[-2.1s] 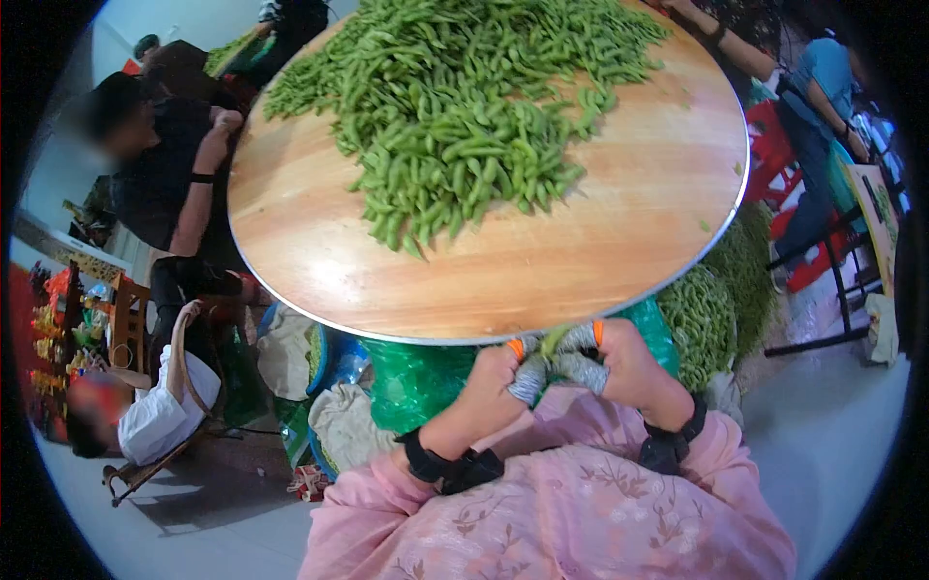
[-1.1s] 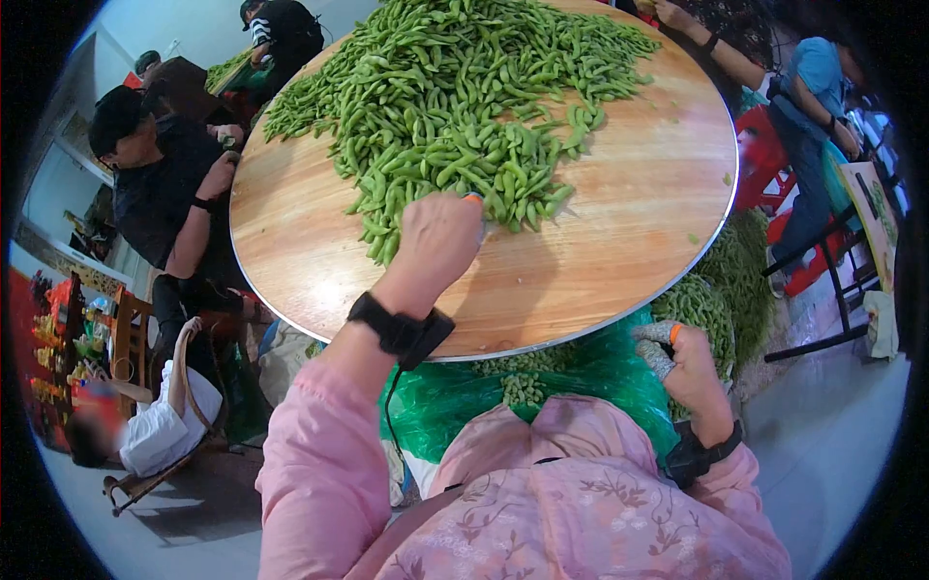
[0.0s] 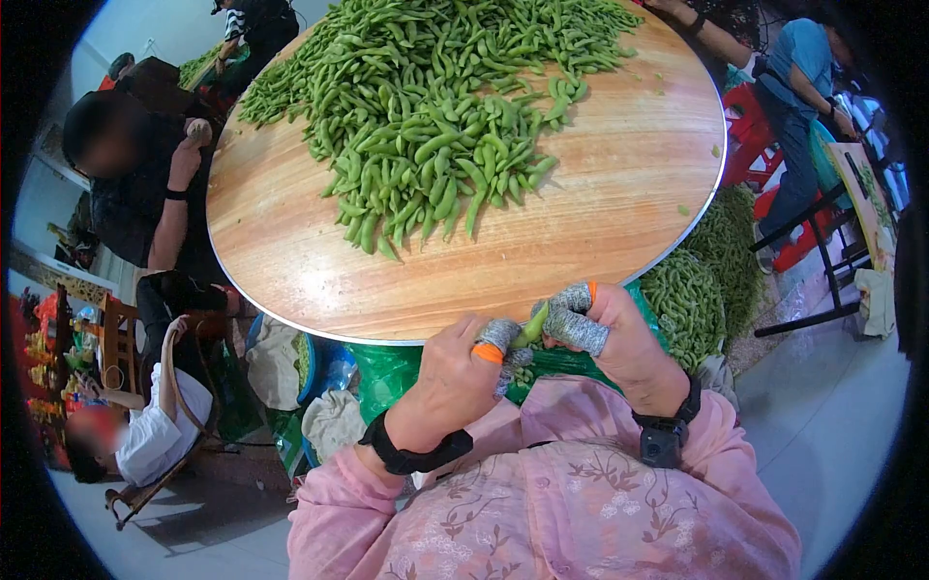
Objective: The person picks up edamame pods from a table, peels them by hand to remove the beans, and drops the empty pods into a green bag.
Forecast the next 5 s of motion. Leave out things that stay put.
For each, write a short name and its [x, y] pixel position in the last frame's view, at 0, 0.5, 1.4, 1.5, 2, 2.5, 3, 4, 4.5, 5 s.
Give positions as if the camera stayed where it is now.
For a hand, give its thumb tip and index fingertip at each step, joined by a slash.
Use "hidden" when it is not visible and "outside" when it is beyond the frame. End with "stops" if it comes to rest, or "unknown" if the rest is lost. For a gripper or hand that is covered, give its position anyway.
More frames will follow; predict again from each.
green edamame pod: [534, 323] [533, 327] [523, 333] [525, 335] [526, 340] [579, 315] [625, 291] hidden hidden hidden
green edamame pod: [475, 207] [475, 207] [475, 207] [475, 207] [475, 207] [494, 233] [517, 264] [563, 332] [554, 331] [540, 338]
left hand: [509, 354]/[511, 332] [518, 347]/[512, 333] [494, 322]/[507, 338] [508, 327]/[515, 339] [528, 352]/[529, 353] [459, 244]/[466, 229] [516, 276]/[507, 271] [547, 349]/[544, 338] [529, 356]/[519, 334] [512, 341]/[521, 344]
right hand: [549, 320]/[537, 324] [548, 331]/[537, 337] [540, 348]/[531, 335] [544, 345]/[535, 332] [542, 354]/[528, 342] [697, 305]/[697, 282] [641, 294]/[637, 278] [570, 344]/[554, 337] [568, 334]/[557, 337] [561, 339]/[542, 330]

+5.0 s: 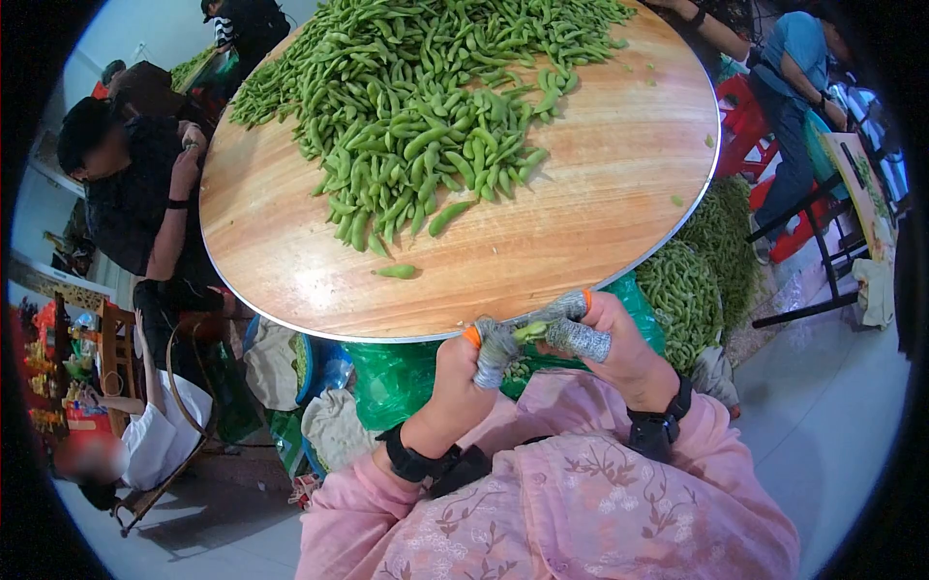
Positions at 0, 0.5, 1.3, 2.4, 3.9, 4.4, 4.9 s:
green edamame pod: [531, 332] [514, 337] [527, 328] [525, 334] [540, 339] [659, 164] [702, 77]
left hand: [504, 336]/[513, 339] [483, 312]/[499, 333] [525, 341]/[525, 332] [511, 346]/[514, 337] [509, 347]/[515, 342] [476, 285]/[467, 259] [452, 227]/[446, 214]
right hand: [553, 333]/[534, 325] [537, 345]/[526, 332] [546, 340]/[534, 329] [527, 348]/[516, 334] [539, 352]/[522, 338] [743, 298]/[744, 284] [695, 85]/[700, 74]

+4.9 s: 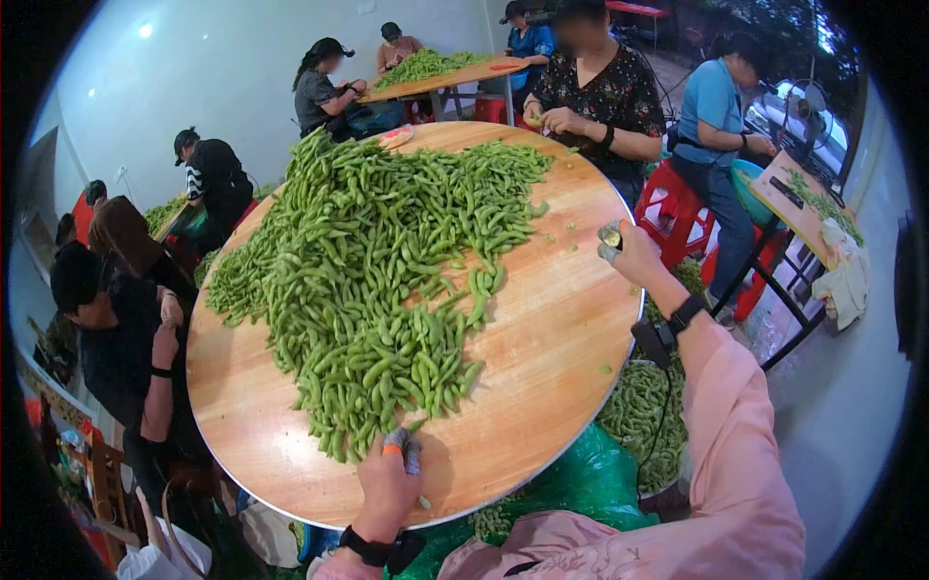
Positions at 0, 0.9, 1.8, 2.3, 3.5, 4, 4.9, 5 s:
long green edamame pod: [414, 426] hidden [478, 502] [477, 505] [489, 511] [480, 517] hidden hidden
left hand: [411, 447]/[405, 436] [401, 452]/[398, 441] [447, 539]/[452, 539] [450, 541]/[454, 541] [466, 543]/[473, 539] [462, 536]/[474, 526] [387, 485]/[372, 484] [381, 483]/[372, 482]
right hand: [608, 248]/[612, 233] [630, 423]/[624, 414] [467, 530]/[458, 530] [464, 535]/[457, 535] [477, 540]/[466, 535] [478, 540]/[461, 532] [608, 462]/[608, 455] [581, 485]/[576, 478]

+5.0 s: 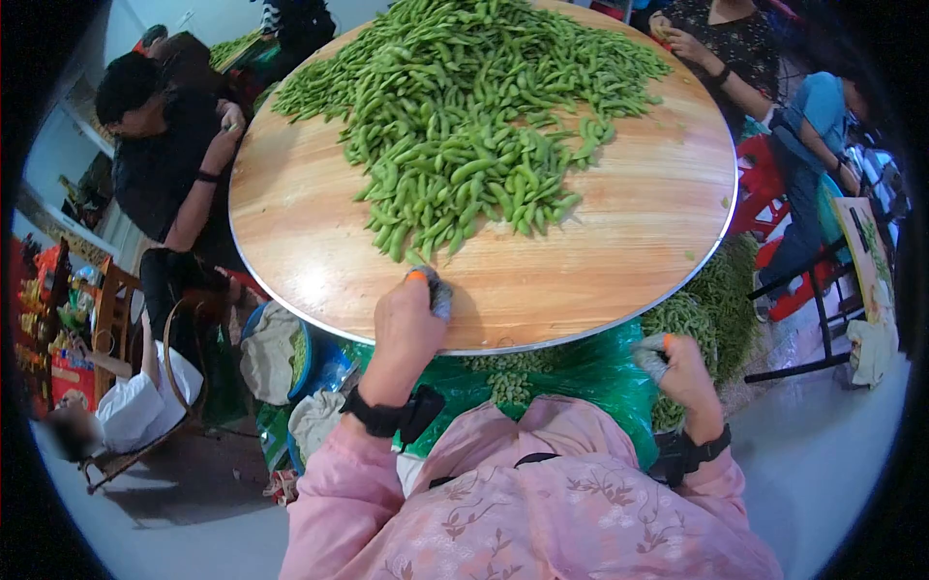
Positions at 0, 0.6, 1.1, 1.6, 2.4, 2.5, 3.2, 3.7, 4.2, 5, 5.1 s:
short green edamame pod: hidden [545, 356] [543, 345] [545, 347] [531, 356] [535, 352] [515, 362] [517, 361] hidden hidden hidden
small edamame piece: [440, 317] [440, 317] [440, 317] [440, 317] [440, 317] [440, 317] [440, 317] [440, 317] [440, 317] [618, 345] hidden
left hand: [440, 288]/[429, 286] [541, 379]/[522, 324] [540, 373]/[523, 332] [526, 354]/[527, 361] [527, 371]/[529, 361] [534, 376]/[530, 368] [509, 374]/[511, 366] [511, 368]/[523, 361] [467, 351]/[484, 309] [443, 326]/[449, 273] [426, 318]/[424, 273]
right hand: [641, 360]/[637, 352] [554, 371]/[546, 366] [550, 357]/[542, 362] [548, 366]/[542, 362] [539, 371]/[531, 366] [543, 364]/[536, 362] [530, 375]/[522, 362] [532, 380]/[523, 364] [660, 345]/[660, 339] [628, 344]/[623, 328] [645, 343]/[642, 327]

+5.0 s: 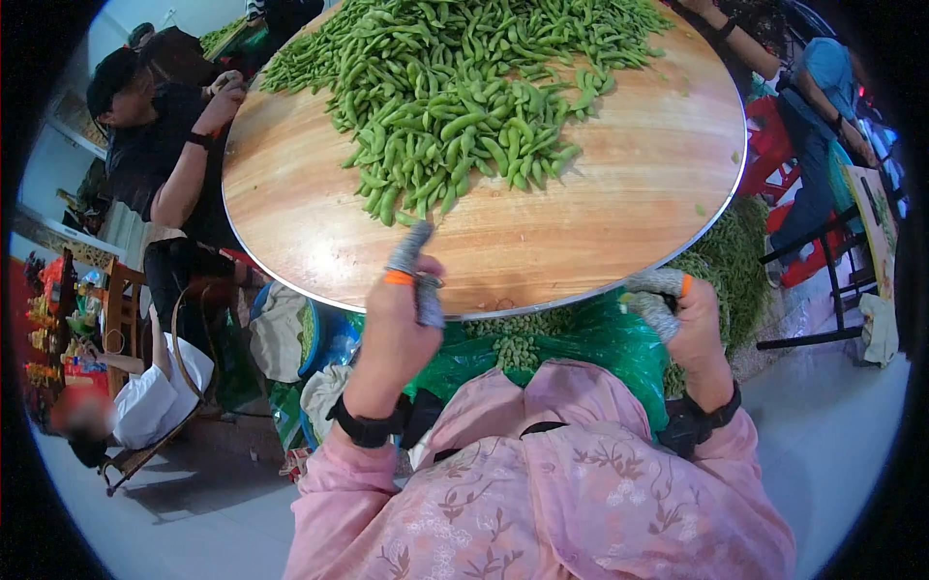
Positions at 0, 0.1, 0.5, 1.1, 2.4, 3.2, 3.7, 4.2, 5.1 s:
green edamame pod: hidden hidden hidden [579, 255] [560, 305] [548, 318] [551, 309] [552, 299] [552, 296]
left hand: [434, 289]/[436, 231] [418, 282]/[414, 234] [530, 221]/[527, 195] [553, 263]/[552, 248] [517, 335]/[523, 311] [531, 342]/[536, 324] [527, 355]/[539, 316] [538, 334]/[532, 318] [522, 346]/[519, 322]
right hand: [636, 304]/[630, 287] [656, 303]/[652, 286] [683, 314]/[691, 311] [609, 304]/[603, 264] [586, 309]/[563, 307] [572, 321]/[555, 316] [571, 313]/[553, 314] [569, 328]/[551, 326] [564, 331]/[552, 332]

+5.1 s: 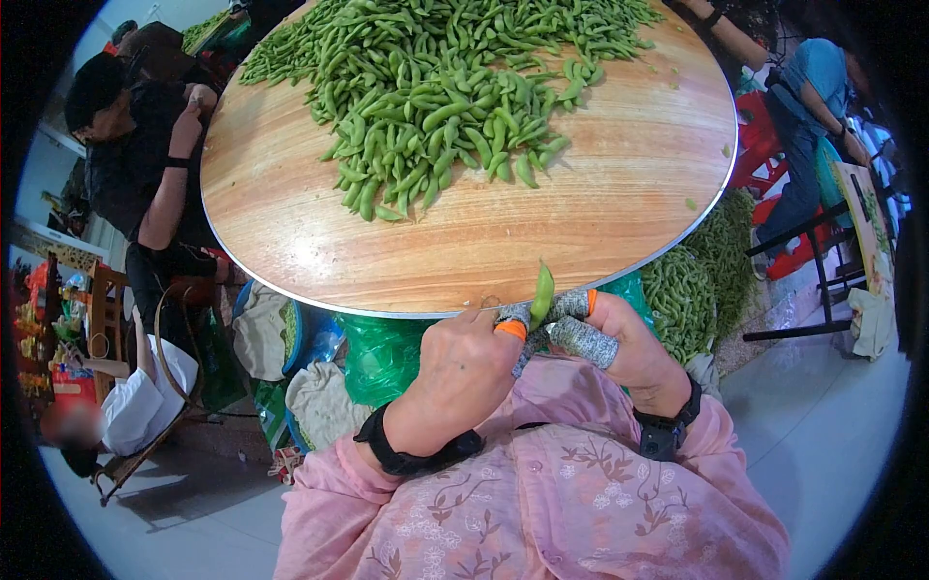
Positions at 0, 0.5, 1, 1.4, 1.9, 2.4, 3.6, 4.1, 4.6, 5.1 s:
green edamame pod: [541, 294] [543, 296] [543, 304] [536, 300] [535, 298] [542, 321] [547, 318] hidden hidden hidden
green edamame pod: [525, 171] [525, 171] [525, 171] [525, 171] [525, 171] [525, 171] [525, 171] [551, 205] [577, 243] [560, 300]
left hand: [510, 346]/[507, 322] [515, 349]/[512, 332] [505, 349]/[510, 337] [539, 338]/[534, 322] [536, 328]/[533, 320] [529, 344]/[541, 319] [525, 342]/[537, 305] [517, 177]/[526, 166] [565, 264]/[560, 239] [544, 324]/[543, 295]
right hand: [554, 331]/[541, 332] [555, 332]/[538, 331] [552, 330]/[540, 331] [553, 333]/[539, 328] [563, 323]/[544, 312] [558, 317]/[550, 315] [575, 316]/[567, 306] [738, 297]/[741, 284] [637, 276]/[626, 263] [579, 311]/[564, 313]

